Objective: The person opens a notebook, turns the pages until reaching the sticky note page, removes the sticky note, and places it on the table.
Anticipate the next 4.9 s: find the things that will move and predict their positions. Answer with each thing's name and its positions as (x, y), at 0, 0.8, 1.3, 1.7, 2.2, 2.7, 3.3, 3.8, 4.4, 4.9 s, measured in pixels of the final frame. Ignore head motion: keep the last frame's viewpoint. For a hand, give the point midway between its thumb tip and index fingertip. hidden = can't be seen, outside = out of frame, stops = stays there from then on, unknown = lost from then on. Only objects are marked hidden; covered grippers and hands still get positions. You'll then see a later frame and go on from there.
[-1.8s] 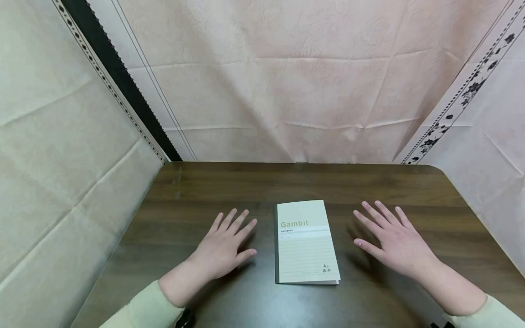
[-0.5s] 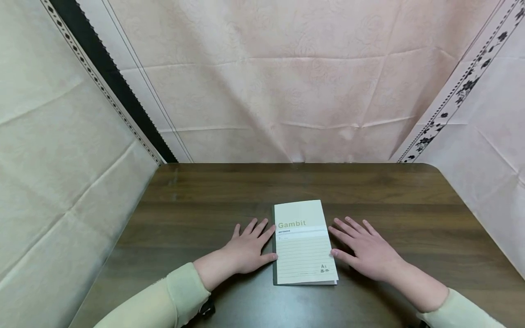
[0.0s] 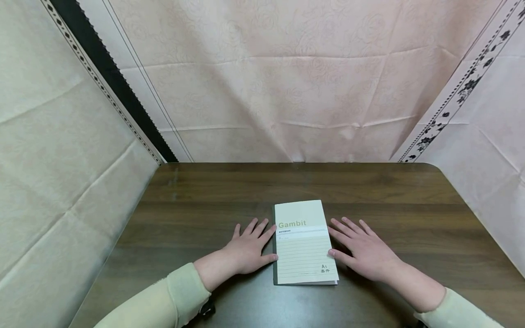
pale green Gambit notebook: (304, 242) (303, 241) (302, 240) (301, 241) (304, 243) (306, 247) (306, 246) (305, 244) (300, 243) (291, 242)

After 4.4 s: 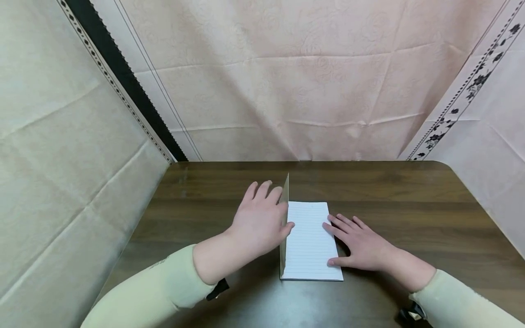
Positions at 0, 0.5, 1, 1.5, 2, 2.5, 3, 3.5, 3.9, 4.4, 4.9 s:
pale green Gambit notebook: (305, 239) (296, 238) (289, 237) (281, 237) stops
left hand: (285, 219) (262, 218) (244, 222) (228, 231) (226, 238) (226, 241) (228, 237) (249, 231) (267, 232) (284, 238) (284, 240)

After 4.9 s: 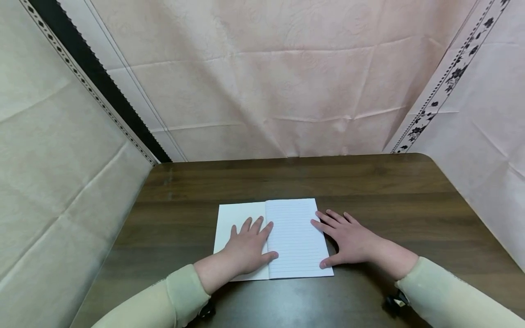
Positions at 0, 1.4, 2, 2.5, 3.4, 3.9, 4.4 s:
left hand: (273, 239) (274, 240) (279, 254) (289, 265) stops

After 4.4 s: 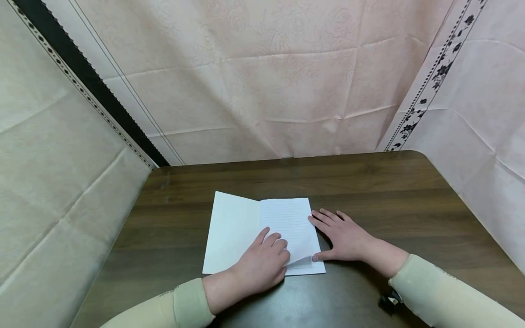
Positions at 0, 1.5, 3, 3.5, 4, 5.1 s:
left hand: (282, 263) (295, 239) (233, 240) (218, 253) (206, 260) (202, 273)

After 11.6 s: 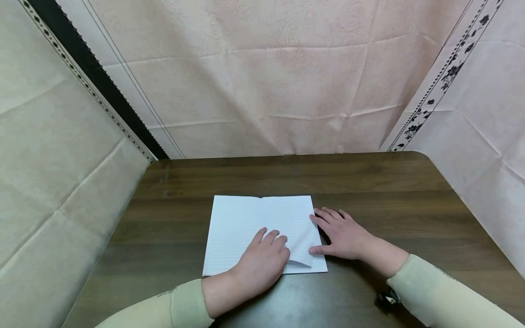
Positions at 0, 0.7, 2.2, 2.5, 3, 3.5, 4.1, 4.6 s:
left hand: (280, 255) (279, 255) (236, 236) (229, 239) (215, 246) (204, 255) (204, 266) (205, 268)

